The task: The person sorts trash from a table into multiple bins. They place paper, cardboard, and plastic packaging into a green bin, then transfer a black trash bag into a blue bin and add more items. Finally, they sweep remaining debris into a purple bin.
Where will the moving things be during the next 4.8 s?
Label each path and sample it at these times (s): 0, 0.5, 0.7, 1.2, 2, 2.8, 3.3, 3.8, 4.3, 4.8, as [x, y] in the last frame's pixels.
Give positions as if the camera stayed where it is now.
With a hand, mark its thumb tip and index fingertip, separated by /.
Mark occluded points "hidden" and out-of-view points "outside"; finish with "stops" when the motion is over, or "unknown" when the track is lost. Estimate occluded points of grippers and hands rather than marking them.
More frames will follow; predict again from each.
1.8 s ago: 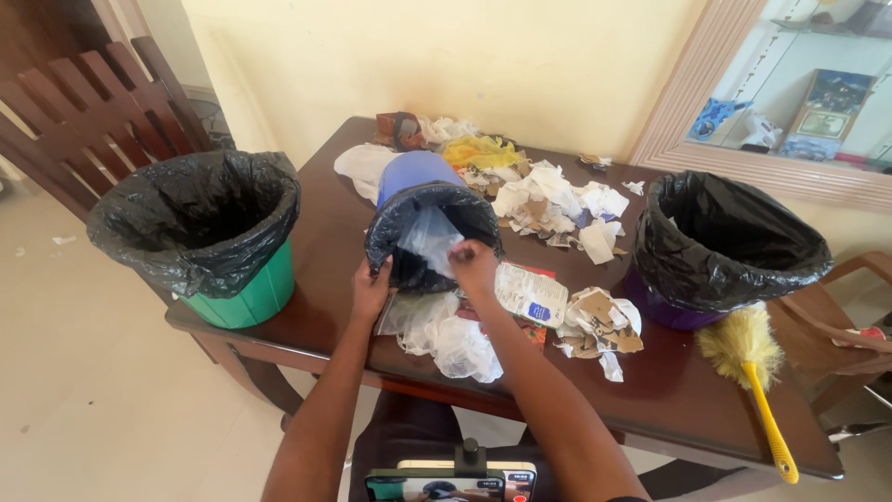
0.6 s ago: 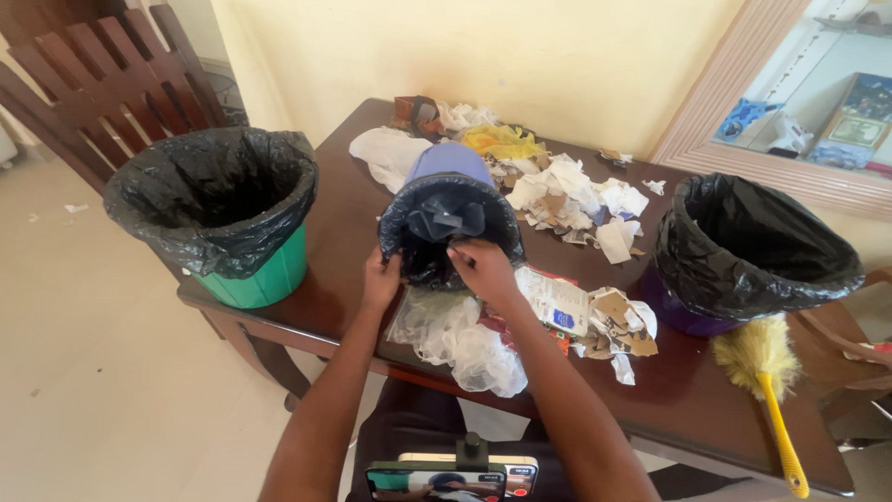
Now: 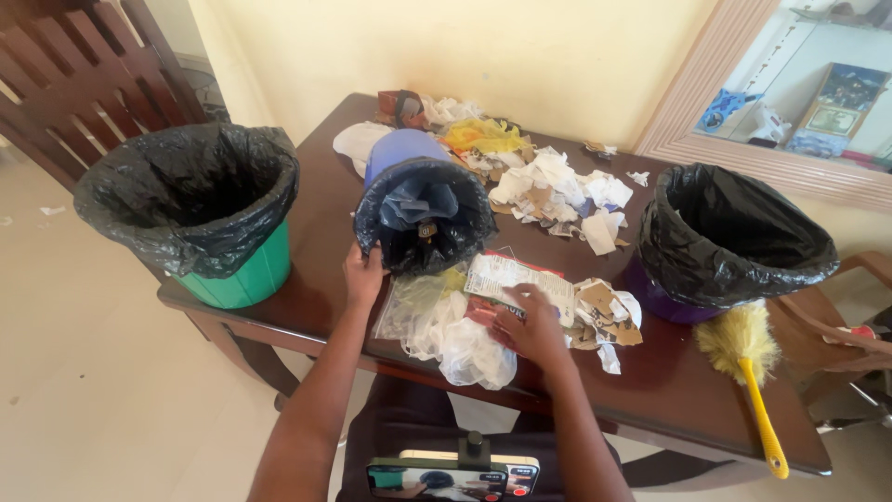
green snack packet: [519, 286] [511, 274] [505, 264] [533, 228] [436, 218] [437, 207] [431, 206] [433, 208] [438, 198] [438, 198]
large white plastic bag: [461, 342] [461, 342] [461, 342] [461, 342] [461, 342] [461, 342] [461, 342] [461, 342] [461, 342] [448, 327]
right hand: [498, 314]/[503, 287] [506, 292]/[499, 278] [510, 277]/[503, 261] [539, 255]/[541, 246] [452, 257]/[452, 246] [429, 253]/[441, 230] [417, 251]/[429, 215] [432, 247]/[428, 230] [459, 318]/[447, 285] [464, 327]/[462, 310]

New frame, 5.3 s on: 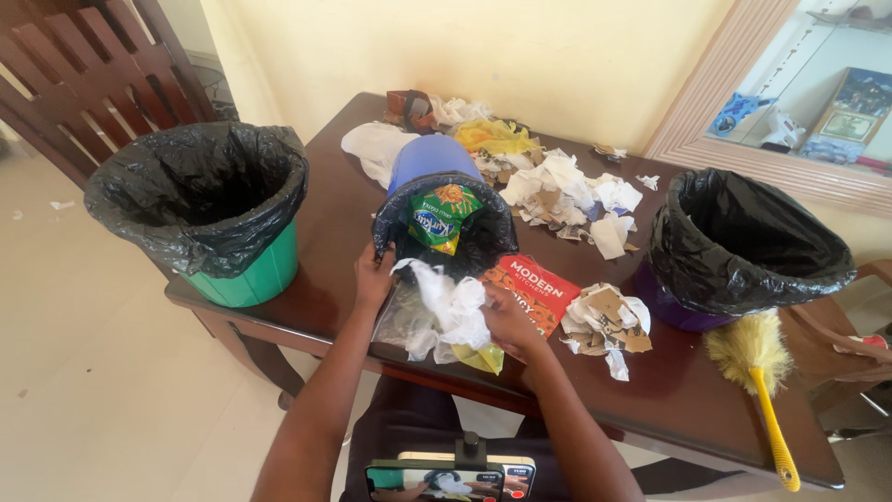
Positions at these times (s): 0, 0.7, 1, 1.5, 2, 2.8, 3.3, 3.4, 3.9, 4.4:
large white plastic bag: [450, 304] [476, 268] [455, 238] [442, 239] [432, 227] stops
red snack packet: [532, 298] [532, 298] [532, 298] [532, 298] [532, 298] [532, 298] [532, 298] [532, 298] [524, 285] [510, 286]
small pile of paper and cardboard scraps: [606, 322] [606, 322] [606, 322] [606, 322] [606, 322] [606, 322] [626, 335] stops
right hand: [475, 307]/[466, 295] [516, 267]/[530, 252] [463, 253]/[473, 224] [451, 243]/[442, 229] [428, 261]/[426, 251] [573, 292]/[588, 272] [583, 326]/[605, 306] [592, 325]/[610, 300] [505, 349]/[517, 307] [528, 321]/[531, 325]

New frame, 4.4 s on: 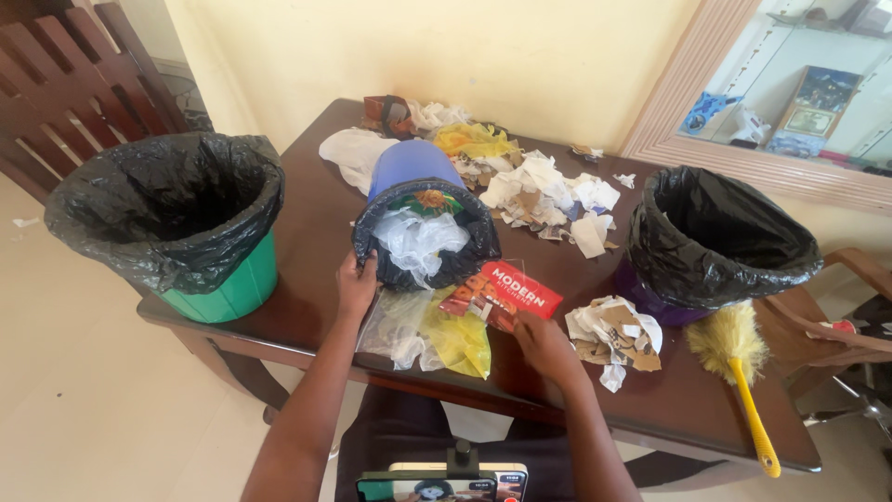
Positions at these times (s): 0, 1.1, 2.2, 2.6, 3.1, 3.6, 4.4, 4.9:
red snack packet: [502, 297] [514, 305] [505, 263] [439, 256] [418, 231] [426, 235] [423, 234] [413, 227]
right hand: [517, 324]/[520, 329] [496, 337]/[504, 310] [548, 300]/[543, 282] [495, 302]/[473, 274] [434, 268]/[423, 249] [411, 271]/[420, 247] [432, 260]/[425, 237] [442, 264]/[429, 252]

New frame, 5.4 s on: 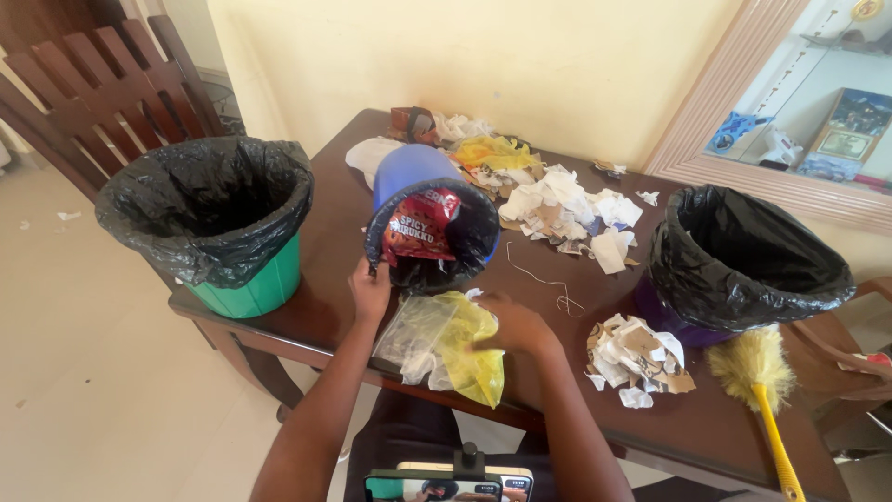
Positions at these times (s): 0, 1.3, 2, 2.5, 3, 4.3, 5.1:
yellow plastic bag: [470, 349] [519, 282] [521, 300] [521, 300] [521, 300] [535, 308] [534, 291]
small white plastic bag: [424, 365] [499, 268] [516, 307] stops
clear zip pouch: [413, 329] [413, 329] [428, 326] [428, 295] [428, 238] [413, 224] [413, 224]
right hand: [473, 351]/[474, 299] [529, 286]/[541, 284] [432, 363]/[430, 330] [454, 316]/[453, 308] [445, 273]/[447, 245] [466, 267]/[476, 264] [553, 287]/[547, 276]

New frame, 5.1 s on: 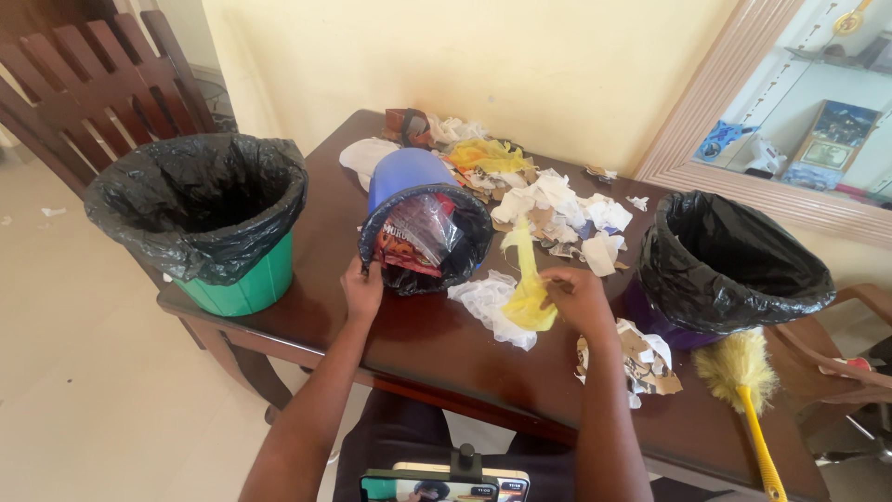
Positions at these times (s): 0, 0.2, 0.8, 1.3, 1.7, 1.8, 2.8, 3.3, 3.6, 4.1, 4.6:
yellow plastic bag: [527, 290] [502, 316] [444, 236] [432, 234] [430, 239] [432, 237] [421, 237] [424, 226] [421, 230] [426, 241] [426, 241]
right hand: [546, 287]/[540, 276] [515, 309]/[508, 308] [435, 281]/[436, 240] [406, 268]/[426, 243] [423, 260]/[435, 261] [427, 254]/[435, 253] [405, 273]/[425, 244] [435, 253]/[437, 250] [411, 265]/[431, 234] [484, 265]/[489, 261] [504, 313]/[501, 297]

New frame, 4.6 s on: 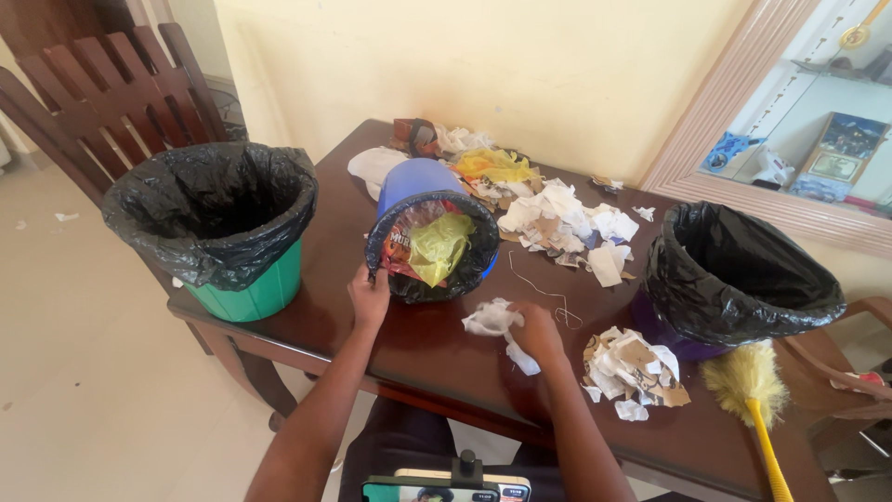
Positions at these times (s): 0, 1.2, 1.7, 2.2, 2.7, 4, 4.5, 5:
blue bin with black liner: [429, 229] [462, 260] [472, 266] [461, 242] [424, 210] [341, 171] stops
small white plastic bag: [498, 326] [452, 280] [473, 272] [467, 243] [438, 226] hidden hidden hidden
left hand: [380, 267]/[380, 262] [406, 286]/[403, 264] [414, 284]/[414, 258] [399, 251]/[400, 245] [379, 215]/[378, 213] [335, 159]/[302, 163] [359, 180]/[316, 183] [471, 281]/[462, 271]
right hand: [513, 326]/[511, 308] [457, 296]/[458, 282] [447, 301]/[455, 300] [461, 259]/[469, 257] [530, 297]/[527, 305] [486, 325]/[504, 341] [484, 329]/[498, 342] [513, 320]/[520, 313]

